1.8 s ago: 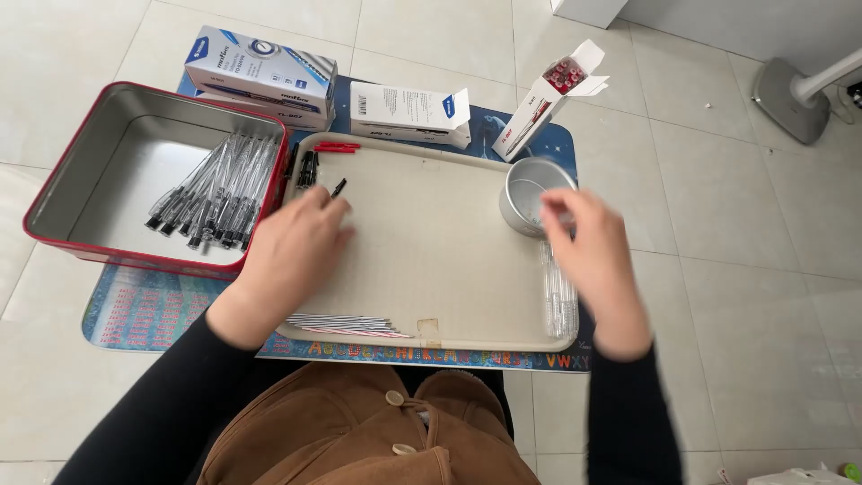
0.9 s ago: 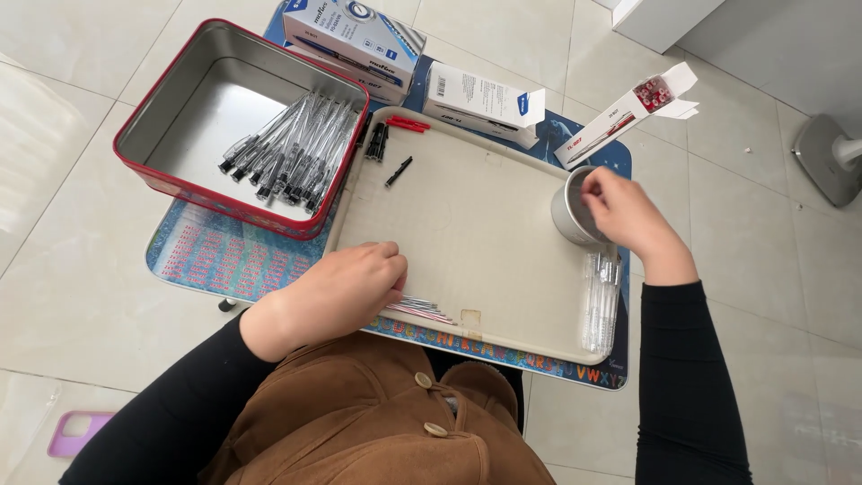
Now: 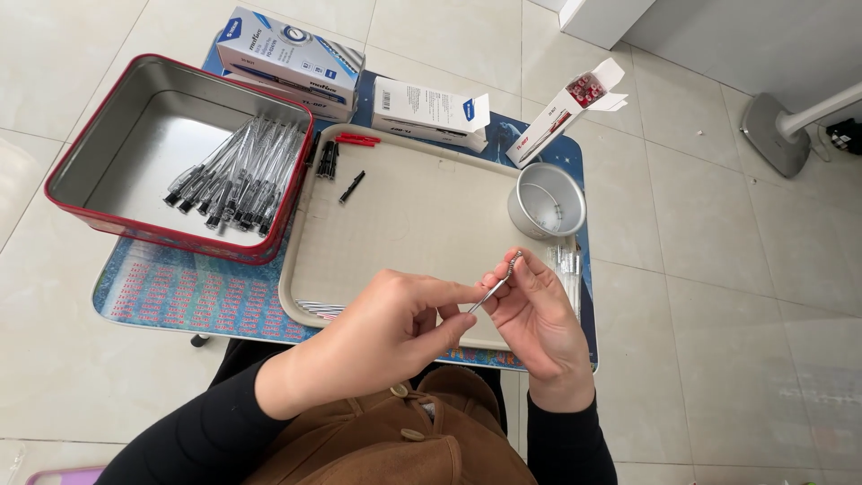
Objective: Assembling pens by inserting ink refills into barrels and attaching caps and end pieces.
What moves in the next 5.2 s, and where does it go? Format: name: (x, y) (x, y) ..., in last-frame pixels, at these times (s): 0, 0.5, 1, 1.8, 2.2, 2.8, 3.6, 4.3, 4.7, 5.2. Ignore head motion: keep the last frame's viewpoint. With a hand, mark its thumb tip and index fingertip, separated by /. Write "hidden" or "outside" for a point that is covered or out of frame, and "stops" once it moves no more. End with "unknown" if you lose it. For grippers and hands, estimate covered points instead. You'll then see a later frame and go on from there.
clear pen barrel: hidden hidden hidden (527, 294) (475, 299) (487, 268) (471, 275) (454, 287) (468, 282) (439, 286)
thin ink refill: (488, 295) (471, 292) (458, 287) (439, 277) (419, 276) hidden hidden hidden hidden hidden
black pen end piece: (352, 187) (352, 187) (352, 187) (352, 187) (352, 187) (375, 204) (438, 247) (427, 267) (456, 259) (422, 260)
small metal spring: (515, 260) (489, 275) (475, 271) (461, 271) (435, 277) hidden hidden hidden hidden hidden
left hand: (471, 324)/(497, 300) (463, 316)/(476, 295) (446, 310)/(458, 293) (423, 285)/(444, 272) (370, 253)/(408, 258) (427, 193)/(435, 135) (416, 248)/(416, 248) (413, 247)/(400, 265) (446, 250)/(447, 239) (447, 288)/(447, 237)
right hand: (518, 262)/(507, 259) (509, 284)/(487, 283) (529, 284)/(536, 294) (501, 288)/(503, 291) (496, 319)/(487, 323) (491, 292)/(482, 290) (485, 301)/(461, 286) (477, 306)/(459, 292) (483, 307)/(466, 293) (456, 309)/(441, 299)

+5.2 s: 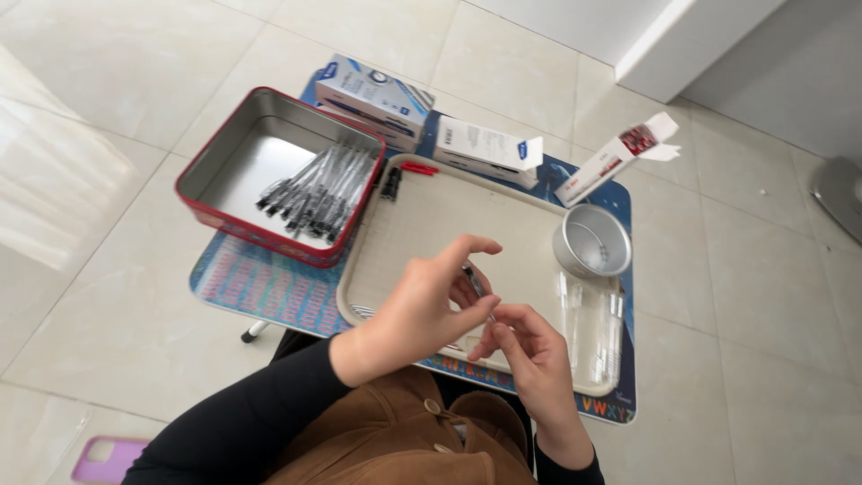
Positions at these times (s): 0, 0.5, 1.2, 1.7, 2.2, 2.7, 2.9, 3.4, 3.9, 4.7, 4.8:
clear pen barrel: (483, 302) (308, 171) hidden hidden hidden hidden hidden hidden hidden hidden hidden
thin ink refill: hidden hidden hidden hidden (422, 306) (421, 307) (421, 307) (477, 304) (524, 329) (479, 318) (481, 319)
small metal spring: hidden hidden hidden hidden hidden hidden hidden hidden (544, 325) (500, 316) (502, 318)
left hand: (492, 303)/(497, 256) (312, 178)/(309, 175) (407, 327)/(406, 317) (414, 317)/(402, 312) (415, 307)/(405, 306) (414, 308)/(403, 307) (415, 308)/(404, 307) (475, 313)/(488, 308) (501, 343)/(526, 328) (469, 321)/(485, 320) (470, 324)/(487, 321)
right hand: (496, 325)/(482, 316) (570, 315)/(578, 309) (599, 296)/(600, 294) (605, 250)/(604, 244) (603, 254)/(603, 242) (604, 267)/(597, 261) (605, 267)/(595, 261) (577, 278)/(568, 280) (551, 324)/(537, 324) (568, 319)/(579, 313) (549, 312)/(567, 303)

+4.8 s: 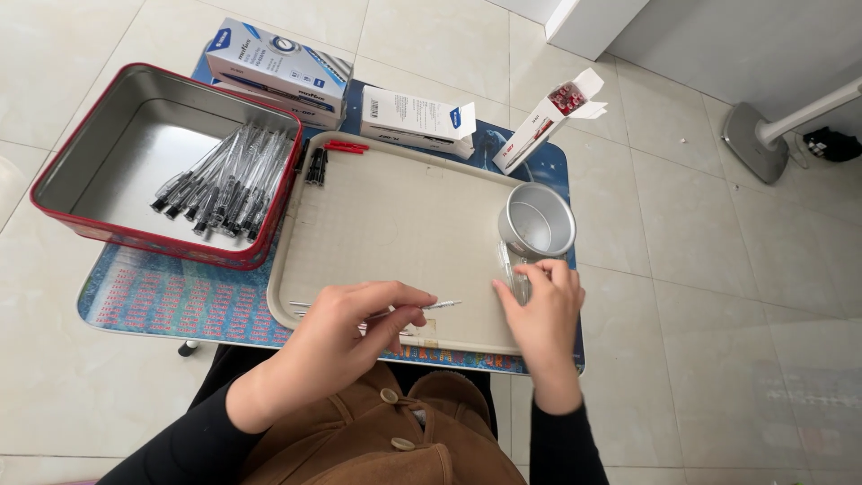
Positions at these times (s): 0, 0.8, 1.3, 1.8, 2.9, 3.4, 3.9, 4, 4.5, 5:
clear pen barrel: (509, 272) (445, 296) (499, 289) (477, 284) (458, 298) (451, 304) (460, 302) (454, 297) (211, 127) hidden
thin ink refill: (423, 307) (412, 285) hidden hidden hidden hidden hidden hidden hidden hidden
black pen end piece: hidden hidden hidden hidden (439, 268) (447, 288) (462, 284) (451, 281) hidden hidden
left hand: (412, 315)/(430, 308) (376, 276)/(374, 299) (375, 142)/(363, 149) (323, 187)/(329, 175) (430, 247)/(438, 252) (450, 274)/(452, 272) (443, 290)/(454, 267) (448, 305)/(461, 276) (174, 188)/(170, 213) (293, 259)/(303, 247)
right hand: (498, 284)/(514, 272) (462, 309)/(456, 311) (496, 296)/(483, 302) (479, 290)/(472, 289) (461, 301)/(452, 300) (455, 308)/(445, 311) (470, 299)/(434, 295) (461, 301)/(441, 319) (524, 273)/(522, 251) (532, 291)/(538, 291)

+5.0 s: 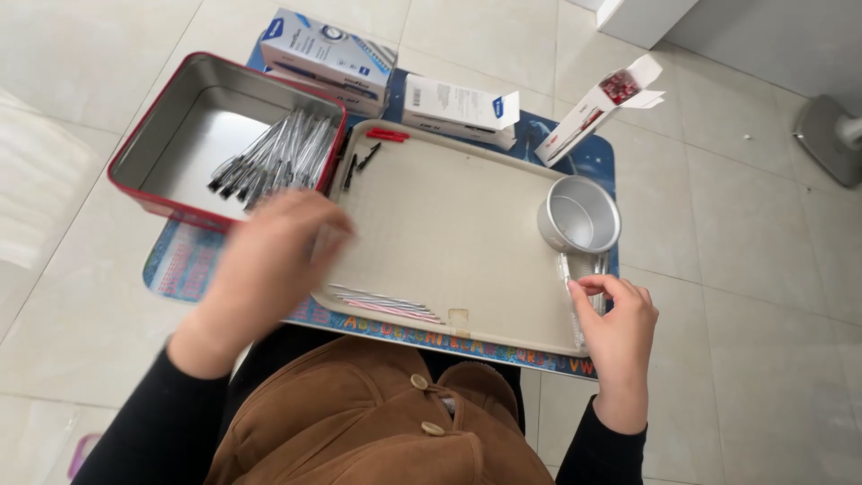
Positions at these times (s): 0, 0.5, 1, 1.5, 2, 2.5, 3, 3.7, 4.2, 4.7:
clear pen barrel: (567, 283) (567, 283) (567, 283) (567, 283) hidden hidden hidden (486, 281) stops
thin ink refill: hidden (403, 296) (402, 284) (404, 273) (491, 281) (499, 285) (492, 287) (440, 255) (438, 262) hidden
small metal spring: hidden hidden hidden hidden (546, 257) (532, 266) (511, 279) (454, 255) (450, 263) hidden
left hand: (336, 242)/(346, 231) (384, 294)/(374, 291) (385, 287)/(374, 286) (385, 280)/(378, 278) (464, 298)/(479, 292) (474, 302)/(490, 298) (472, 299)/(486, 298) (410, 257)/(420, 256) (386, 252)/(412, 258) (478, 252)/(523, 227)
right hand: (571, 288)/(578, 289) (574, 230)/(567, 224) (567, 244)/(558, 234) (567, 238)/(562, 230) (555, 253)/(545, 255) (541, 259)/(524, 267) (499, 290)/(498, 285) (499, 296)/(482, 276) (502, 297)/(475, 268) (489, 295)/(466, 300)

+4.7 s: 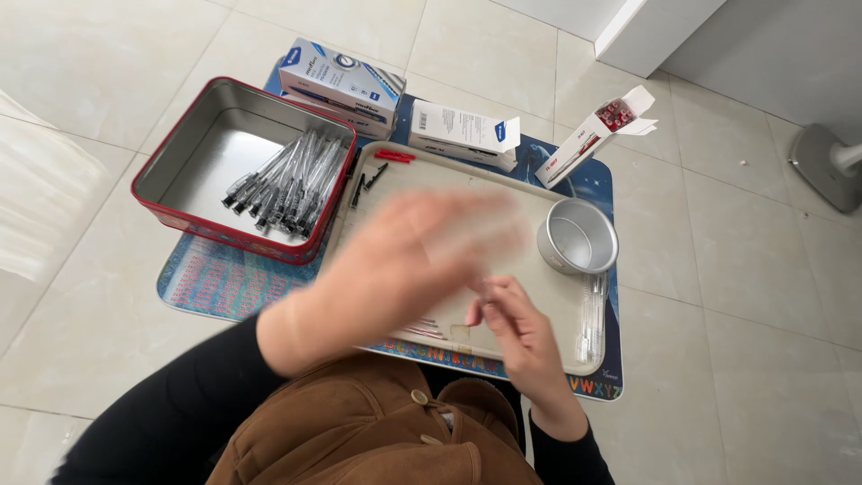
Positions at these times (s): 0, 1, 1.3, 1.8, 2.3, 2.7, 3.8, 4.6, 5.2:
clear pen barrel: (485, 292) (504, 301) (502, 295) (498, 294) (489, 302) (488, 322) (277, 162) hidden hidden
clear pen barrel: hidden hidden hidden hidden hidden hidden hidden (593, 308) (611, 303)
black pen end piece: (376, 176) (491, 266) (491, 269) (497, 267) (487, 287) (482, 293) hidden hidden hidden
left hand: (474, 265)/(515, 241) (483, 253)/(474, 255) (487, 255)/(475, 257) (492, 259)/(495, 253) (479, 282)/(485, 282) (477, 283)/(484, 275) (258, 200)/(244, 210) (336, 214)/(332, 224) (367, 303)/(368, 299)
right hand: (485, 308)/(462, 313) (505, 307)/(487, 289) (505, 309)/(492, 287) (501, 306)/(489, 292) (490, 311)/(475, 296) (498, 315)/(468, 301) (627, 294)/(625, 289) (586, 304)/(601, 313) (603, 301)/(605, 309)

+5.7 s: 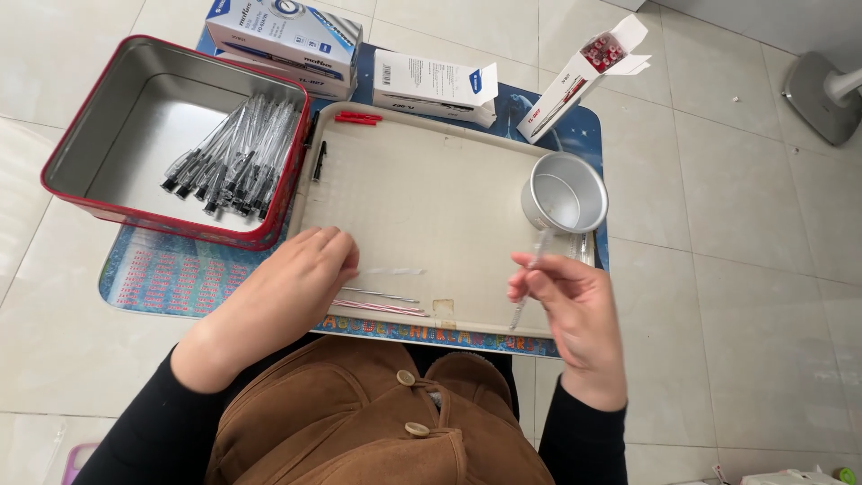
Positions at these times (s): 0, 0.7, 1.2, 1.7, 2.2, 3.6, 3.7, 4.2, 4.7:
clear pen barrel: (529, 279) (488, 272) (532, 265) (532, 266) (521, 263) (477, 291) (476, 288) (480, 283) (477, 270)
thin ink refill: (381, 271) (446, 257) hidden hidden hidden hidden hidden hidden hidden
black pen end piece: (319, 160) (319, 160) hidden hidden hidden (471, 252) (469, 247) (483, 266) (474, 248)
left hand: (350, 265)/(341, 277) (383, 233)/(398, 254) (389, 138)/(375, 119) (338, 185)/(339, 185) (351, 192)/(356, 189) (475, 240)/(478, 238) (470, 235)/(478, 229) (488, 241)/(479, 247) (479, 263)/(482, 246)
right hand: (528, 279)/(519, 258) (484, 288)/(484, 266) (528, 268)/(539, 240) (536, 263)/(522, 244) (527, 260)/(512, 242) (481, 290)/(458, 271) (478, 289)/(462, 272) (486, 286)/(466, 268) (484, 279)/(465, 271)

